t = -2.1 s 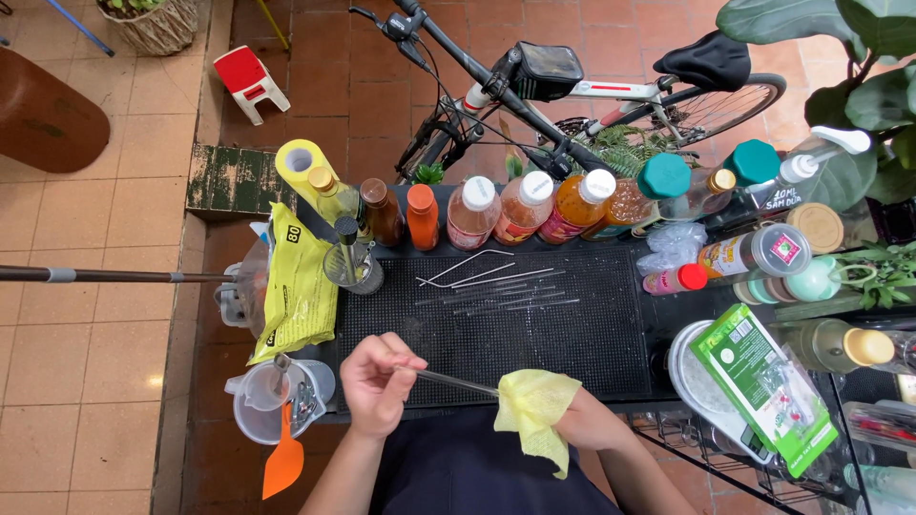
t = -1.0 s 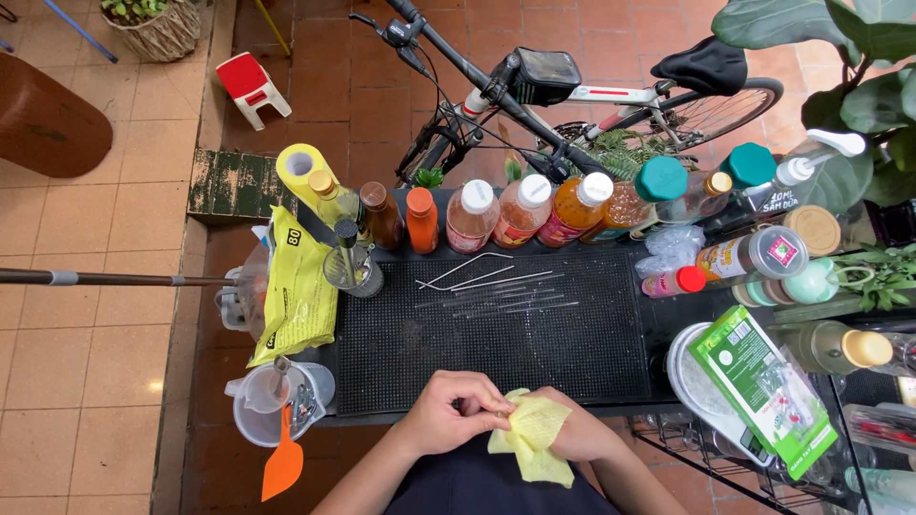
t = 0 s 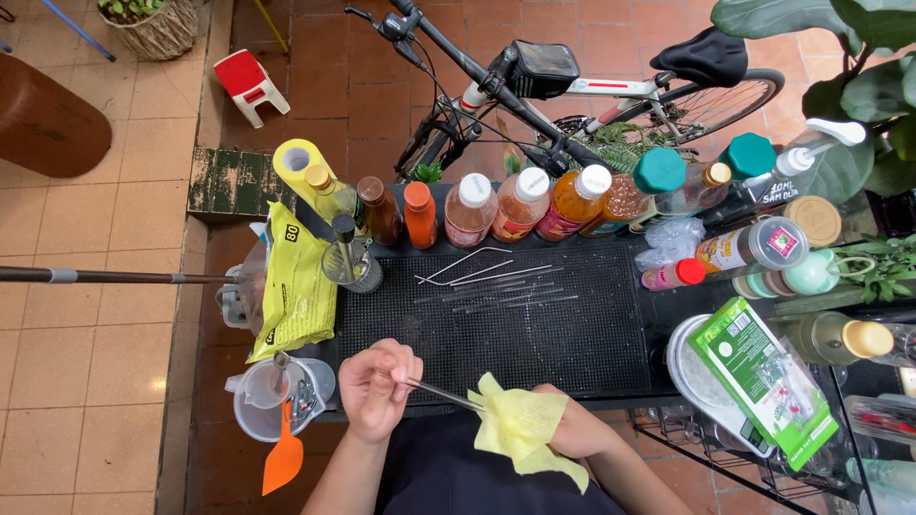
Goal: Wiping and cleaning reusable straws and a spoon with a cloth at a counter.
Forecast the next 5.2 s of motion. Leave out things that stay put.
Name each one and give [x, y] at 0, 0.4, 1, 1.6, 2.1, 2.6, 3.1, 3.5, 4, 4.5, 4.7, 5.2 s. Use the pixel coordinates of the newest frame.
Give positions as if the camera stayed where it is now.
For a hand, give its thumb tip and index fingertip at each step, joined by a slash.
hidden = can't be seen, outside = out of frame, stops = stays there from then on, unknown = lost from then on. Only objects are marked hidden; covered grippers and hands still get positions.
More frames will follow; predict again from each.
yellow cloth: [521, 426] [519, 419] [518, 402] [542, 391] [595, 336] [579, 358] [550, 360] [535, 342] [537, 332] [541, 340] [538, 344] [547, 333]
clear glass straw: [447, 395] [471, 387] [471, 374] [471, 362] [491, 290] [513, 275] hidden hidden hidden hidden hidden hidden
left hand: [379, 379]/[390, 365] [445, 376]/[452, 370] [486, 380]/[489, 369] [425, 340]/[423, 333] [437, 282]/[441, 278] [466, 274]/[464, 268] [477, 294]/[474, 286] [446, 310]/[446, 299] [409, 287]/[404, 271] [382, 268]/[370, 246] [379, 285]/[368, 258] [356, 370]/[342, 368]
right hand: [510, 428]/[499, 428] [509, 418]/[499, 415] [497, 395]/[488, 377] [537, 402]/[520, 393] [617, 340]/[602, 334] [594, 369]/[577, 354] [554, 340]/[533, 343] [540, 313]/[525, 315] [524, 313]/[508, 316] [539, 313]/[521, 317] [540, 313]/[521, 318] [564, 302]/[537, 300]

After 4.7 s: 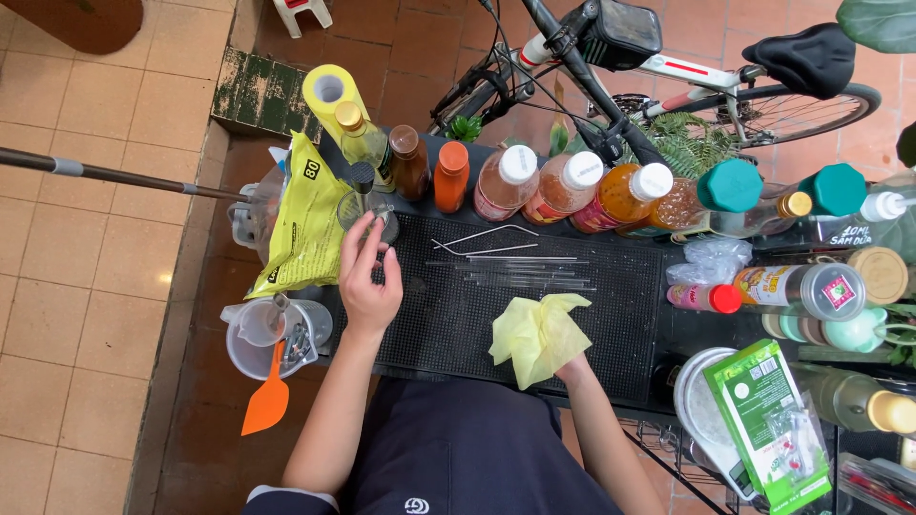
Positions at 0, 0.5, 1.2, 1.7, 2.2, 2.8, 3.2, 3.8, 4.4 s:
yellow cloth: [538, 336] [550, 329] [497, 378] [508, 393] [515, 386] [493, 376] [527, 367] [499, 386] [519, 401]
straight metal straw: hidden [365, 321] [446, 324] [477, 343] [483, 344] [515, 371] [495, 362] [460, 347] [472, 340]
left hand: [390, 252]/[383, 221] [351, 347]/[336, 345] [423, 304]/[414, 269] [466, 331]/[474, 298] [463, 328]/[469, 308] [466, 356]/[461, 352] [423, 329]/[422, 324] [437, 340]/[439, 336] [438, 316]/[436, 301]
right hand: [547, 306]/[527, 307] [575, 301]/[547, 293] [493, 387]/[477, 370] [521, 406]/[499, 382] [516, 388]/[500, 369] [480, 376]/[474, 354] [513, 372]/[515, 350] [483, 389]/[476, 371] [514, 399]/[501, 384]

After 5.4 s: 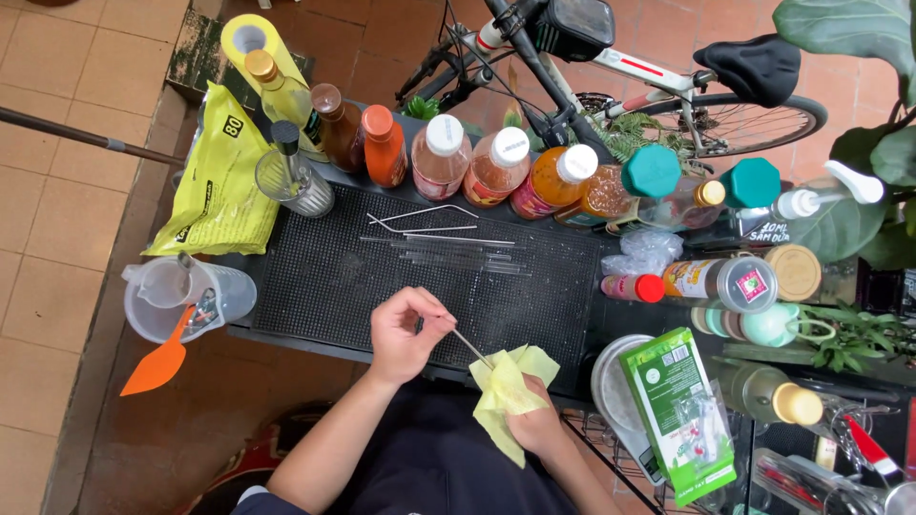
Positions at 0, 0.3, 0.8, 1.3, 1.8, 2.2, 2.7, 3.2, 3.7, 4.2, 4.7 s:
yellow cloth: [510, 392] [500, 403] [453, 466] [377, 483] [396, 506] [386, 505] [468, 482] [376, 479] [374, 492] [351, 484] [376, 464]
straight metal straw: [471, 348] [457, 361] [395, 412] [322, 471] [297, 494] [316, 497] [464, 386] [304, 433] [322, 449] [300, 434] [276, 418]
left hand: [452, 321]/[439, 318] [423, 338]/[423, 333] [385, 479]/[394, 491] [275, 507]/[274, 479] outside/[189, 496] [225, 503]/[239, 494] [182, 440]/[190, 413] [236, 431]/[245, 400] [290, 426]/[279, 432] [303, 474]/[288, 474] [197, 395]/[200, 412]
right hand: [509, 400]/[497, 384] [493, 411]/[482, 395] [455, 446]/[440, 430] [375, 492]/[363, 462] [387, 512]/[376, 488] [374, 511]/[364, 488] [442, 452]/[451, 437] [370, 487]/[354, 461] [355, 503]/[347, 482] [343, 492]/[334, 473] [358, 470]/[351, 454]

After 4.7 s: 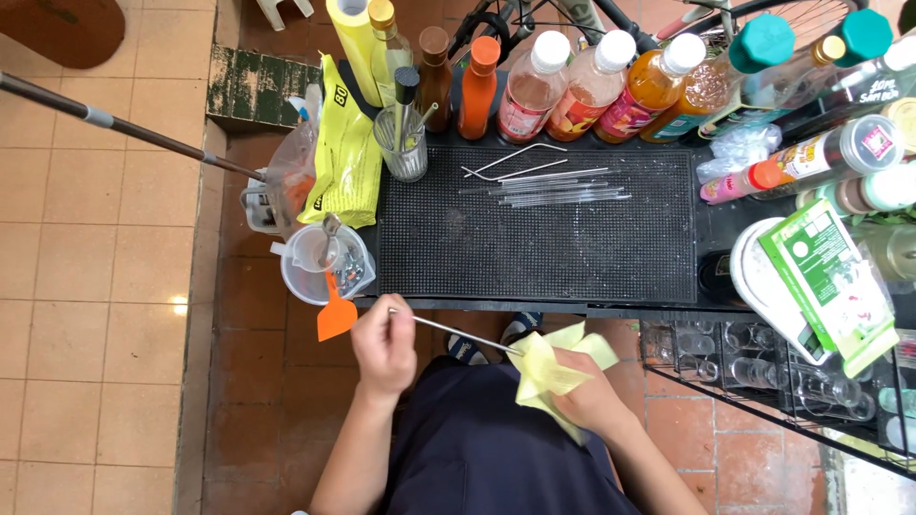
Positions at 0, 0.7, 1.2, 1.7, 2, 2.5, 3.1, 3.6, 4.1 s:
yellow cloth: [554, 369] [583, 358] [600, 317] [616, 316] [623, 301] [601, 275] [600, 284] [616, 271] [628, 255]
straight metal straw: [461, 333] [546, 324] [563, 277] [555, 266] [570, 250] hidden hidden [563, 215] [570, 219]
left hand: [404, 307]/[403, 329] [541, 315]/[523, 330] [557, 262]/[544, 274] [534, 212]/[525, 229] [553, 199]/[532, 220] [596, 209]/[575, 235] [613, 204]/[599, 211] [541, 167]/[524, 187] [545, 194]/[515, 224]
right hand: [537, 378]/[526, 366] [579, 359]/[561, 338] [591, 313]/[580, 300] [616, 315]/[594, 311] [617, 297]/[595, 298] [612, 275]/[591, 270] [595, 279]/[577, 272] [622, 266]/[602, 260] [622, 238]/[621, 239]

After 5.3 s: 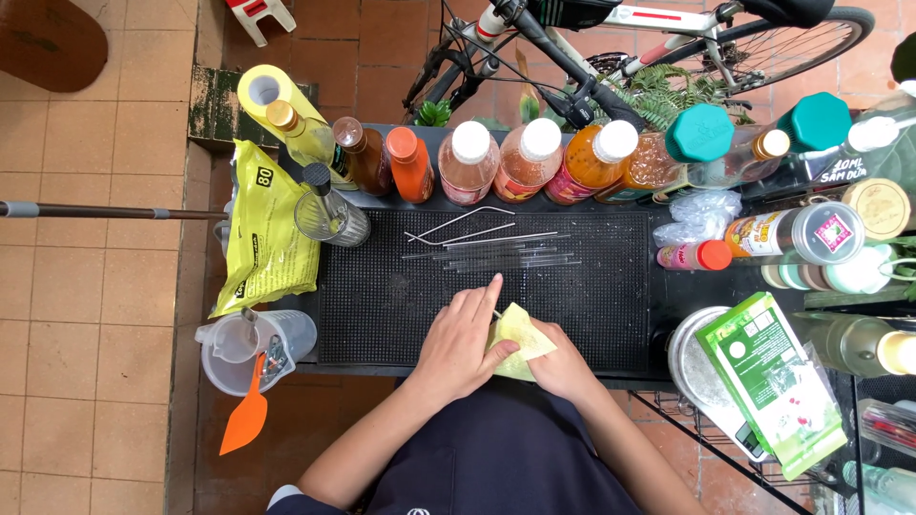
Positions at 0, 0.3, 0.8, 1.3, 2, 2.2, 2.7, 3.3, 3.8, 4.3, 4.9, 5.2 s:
yellow cloth: [518, 340] [532, 338] [565, 312] [546, 349] [515, 381] [516, 373] [508, 386] [522, 367] [515, 378] [541, 366] [560, 345] [553, 349]
straight metal straw: [498, 315] [519, 336] [550, 368] [551, 342] [473, 339] [460, 328] [476, 344] [477, 347] [477, 349] [456, 286] [495, 232] [507, 234]
left hand: [523, 344]/[492, 276] [528, 356]/[515, 282] [480, 323]/[489, 278] [498, 319]/[511, 293] [460, 317]/[455, 295] [430, 309]/[394, 282] [443, 317]/[431, 317] [503, 348]/[503, 344] [460, 338]/[460, 336] [380, 249]/[387, 250] [437, 228]/[440, 222] [451, 242]/[451, 237]
right hand: [518, 341]/[508, 337] [525, 330]/[509, 310] [604, 288]/[583, 271] [554, 338]/[547, 322] [513, 381]/[501, 380] [519, 371]/[508, 355] [510, 388]/[502, 380] [523, 361]/[511, 350] [508, 370]/[497, 357] [548, 365]/[531, 358] [568, 341]/[555, 326] [558, 345]/[545, 331]

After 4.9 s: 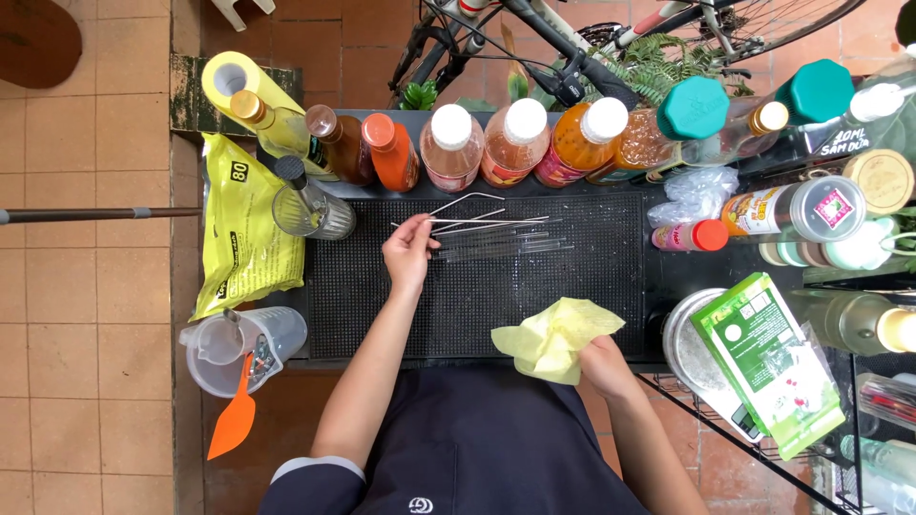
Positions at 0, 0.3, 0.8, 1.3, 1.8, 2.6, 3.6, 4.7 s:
yellow cloth: [555, 338] [548, 342] [524, 333] [525, 325] [525, 306] [467, 420] [403, 509] outside
straight metal straw: hidden hidden hidden hidden [430, 346] [371, 442] hidden outside
left hand: [425, 223]/[428, 216] [440, 238]/[440, 232] [416, 242]/[417, 232] [320, 209]/[311, 200] [376, 357]/[379, 347] [302, 483]/[299, 466] outside outside
right hand: [563, 333]/[550, 318] [553, 338]/[540, 324] [548, 332]/[533, 314] [556, 323]/[539, 303] [532, 307]/[519, 288] [458, 446]/[443, 420] outside/[379, 512] outside

